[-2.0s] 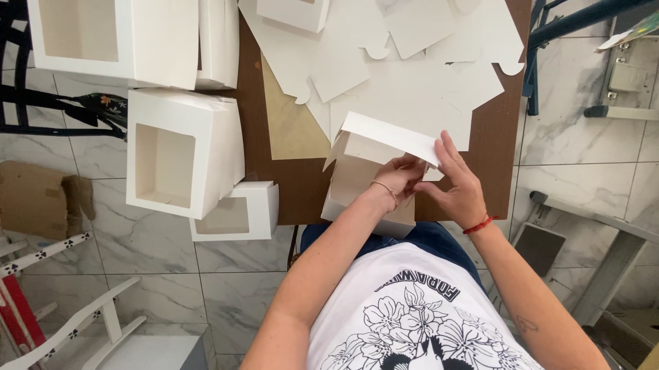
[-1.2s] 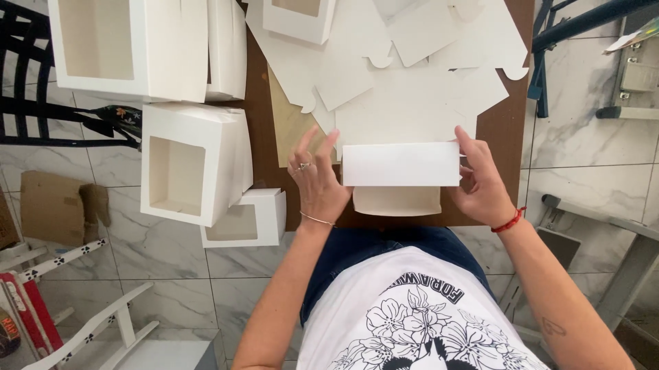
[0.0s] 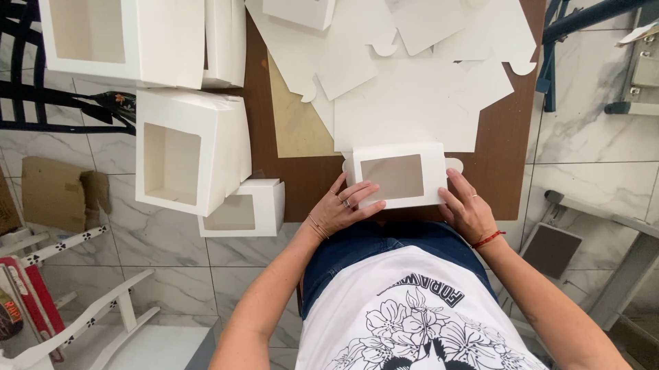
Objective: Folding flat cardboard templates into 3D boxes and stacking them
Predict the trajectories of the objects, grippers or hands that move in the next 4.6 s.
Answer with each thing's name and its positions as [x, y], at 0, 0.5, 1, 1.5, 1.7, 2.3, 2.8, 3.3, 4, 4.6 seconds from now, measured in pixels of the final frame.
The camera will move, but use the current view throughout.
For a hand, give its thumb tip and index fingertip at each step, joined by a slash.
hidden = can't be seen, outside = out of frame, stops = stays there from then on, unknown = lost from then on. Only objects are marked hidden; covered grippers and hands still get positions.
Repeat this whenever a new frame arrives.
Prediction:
white cardboard window box: [399, 177] [401, 170] [399, 169] [419, 161] [446, 130] [327, 194] [235, 239] [230, 224] stops
white cardboard window box template: [369, 33] [369, 33] [369, 33] [369, 33] [369, 33] [369, 33] [369, 33] [369, 33] [369, 33] outside
left hand: [367, 201]/[388, 203] [409, 197]/[418, 170] [387, 179]/[361, 136] [358, 165]/[359, 147] [331, 168]/[329, 149] [302, 230]/[282, 212] [175, 272]/[180, 263] [244, 229]/[234, 226] [350, 152]/[347, 138] [335, 128]/[328, 109]
right hand: [439, 202]/[439, 191] [432, 191]/[448, 165] [430, 187]/[439, 167] [441, 189]/[471, 169] [435, 191]/[449, 176] [352, 226]/[343, 181] [277, 247]/[270, 225] [430, 158]/[440, 142] [451, 60]/[460, 57] [539, 4]/outside

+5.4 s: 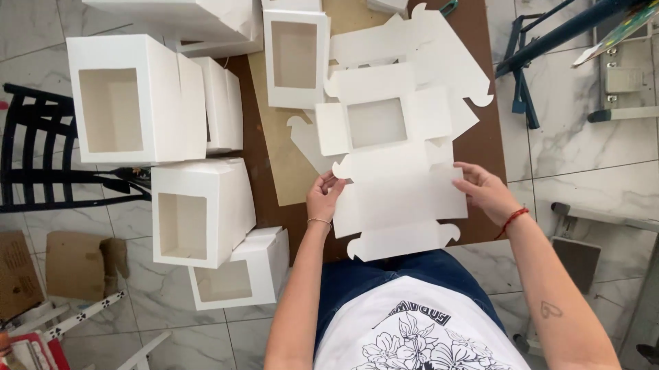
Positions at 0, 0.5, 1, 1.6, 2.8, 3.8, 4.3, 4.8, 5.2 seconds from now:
white cardboard window box template: [386, 154] [390, 151] [392, 150] [393, 148] [390, 141] [387, 140] [390, 139] stops
left hand: [343, 181]/[334, 171] [366, 212]/[360, 194] [368, 241]/[379, 211] [439, 219]/[426, 204] [433, 190]/[441, 175] [429, 191]/[438, 174] [436, 197]/[444, 180] [330, 205]/[341, 178] [375, 189]/[371, 186]
right hand: [454, 183]/[456, 166] [426, 204]/[438, 178] [430, 252]/[421, 201] [451, 225]/[466, 208] [458, 213]/[457, 210] [456, 211]/[454, 210] [451, 195]/[450, 193] [448, 195]/[449, 188] [375, 219]/[382, 221]

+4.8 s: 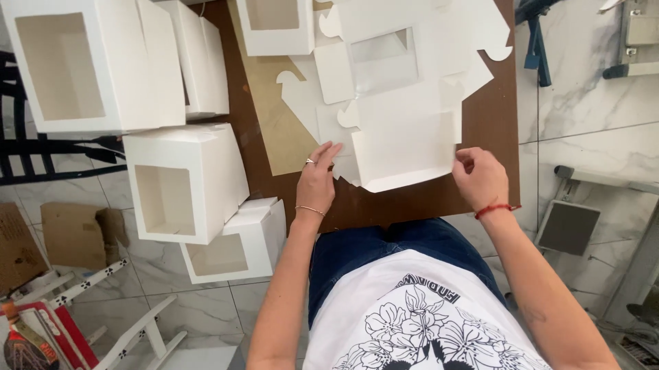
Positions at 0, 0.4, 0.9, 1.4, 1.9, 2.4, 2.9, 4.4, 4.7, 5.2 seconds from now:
white cardboard window box template: [393, 101] [391, 103] [401, 101] [404, 96] [404, 103] [415, 111] [461, 109] [393, 112] [389, 111] [389, 107]
left hand: [327, 177]/[340, 148] [376, 159]/[373, 157] [393, 154]/[400, 147] [398, 167]/[400, 157] [410, 172]/[409, 169] [414, 168]/[406, 166] [388, 115]/[332, 47] [458, 155]/[421, 148] [454, 161]/[442, 143] [438, 159]/[440, 152]
right hand: [457, 165]/[458, 158] [377, 192]/[384, 194] [403, 195]/[413, 202] [401, 178]/[408, 184] [403, 182]/[412, 188] [429, 204]/[451, 171] [575, 154]/[559, 155] [456, 187]/[466, 180] [445, 192]/[452, 189] [445, 172]/[445, 167]

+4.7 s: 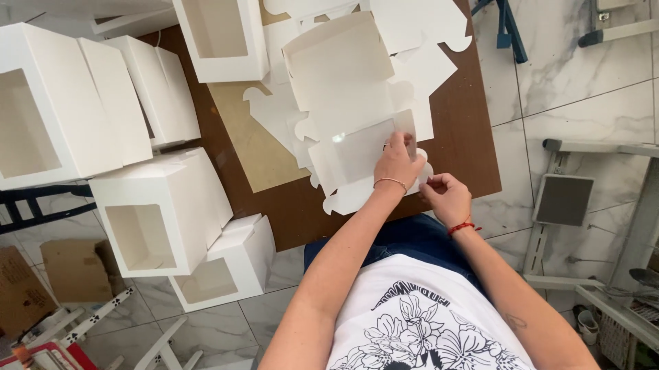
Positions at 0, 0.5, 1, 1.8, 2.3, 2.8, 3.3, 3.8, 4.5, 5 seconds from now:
white cardboard window box template: [352, 115] [350, 111] [350, 108] [348, 112] [345, 99] [345, 96] [350, 93] [353, 110] [351, 140] [350, 138]
left hand: [422, 156]/[407, 140] [407, 156]/[409, 148] [401, 159]/[406, 138] [327, 174]/[320, 171] [353, 156]/[354, 156] [353, 162]/[354, 161] [357, 159]/[361, 158] [413, 136]/[414, 127] [384, 168]/[383, 157] [385, 185]/[377, 178]
right hand: [419, 187]/[426, 184] [414, 169]/[413, 165] [410, 153]/[409, 150] [329, 199]/[340, 201] [356, 182]/[362, 187] [356, 179]/[360, 179] [354, 167]/[369, 170] [404, 166]/[453, 115] [393, 118]/[404, 77] [403, 143]/[399, 145]

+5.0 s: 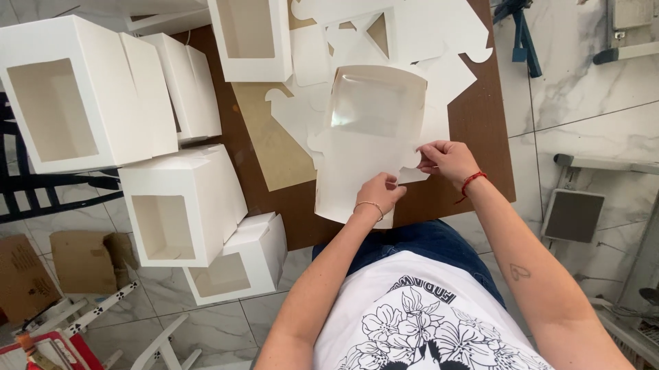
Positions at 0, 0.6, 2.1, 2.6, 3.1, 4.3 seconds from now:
white cardboard window box template: [371, 142] [361, 155] [383, 205] [381, 198] [360, 189] [362, 175]
left hand: [403, 190]/[395, 183] [397, 190]/[396, 187] [392, 197]/[384, 194] [368, 214]/[363, 215] [322, 211]/[317, 208] [310, 208]/[312, 199]
right hand: [424, 148]/[419, 150] [401, 153]/[402, 148] [417, 213]/[423, 175] [411, 207]/[415, 186] [369, 241]/[368, 236] [338, 160]/[334, 164]

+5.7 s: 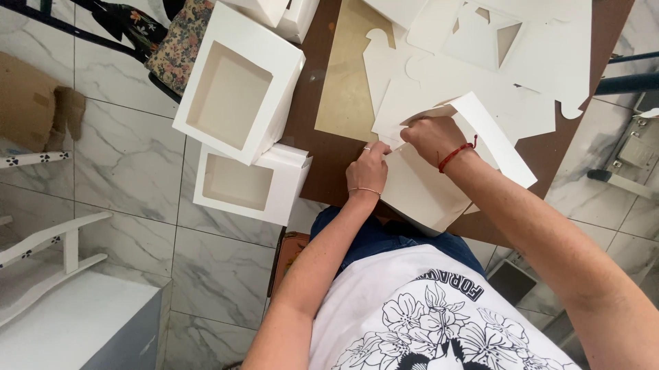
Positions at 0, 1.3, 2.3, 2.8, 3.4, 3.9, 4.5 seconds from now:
white cardboard window box template: [453, 164] [450, 163] [450, 177] [457, 171] [450, 124] [462, 154] [439, 166]
left hand: [380, 163]/[387, 154] [376, 172]/[384, 170] [386, 180]/[389, 179] [388, 162]/[385, 169] [406, 155]/[380, 137] [395, 163]/[436, 124] [401, 189]/[428, 190]
right hand: [418, 139]/[414, 143] [412, 143]/[412, 146] [410, 156]/[393, 157] [407, 152]/[392, 155] [502, 154]/[523, 113] [511, 163]/[542, 111] [481, 194]/[467, 183]

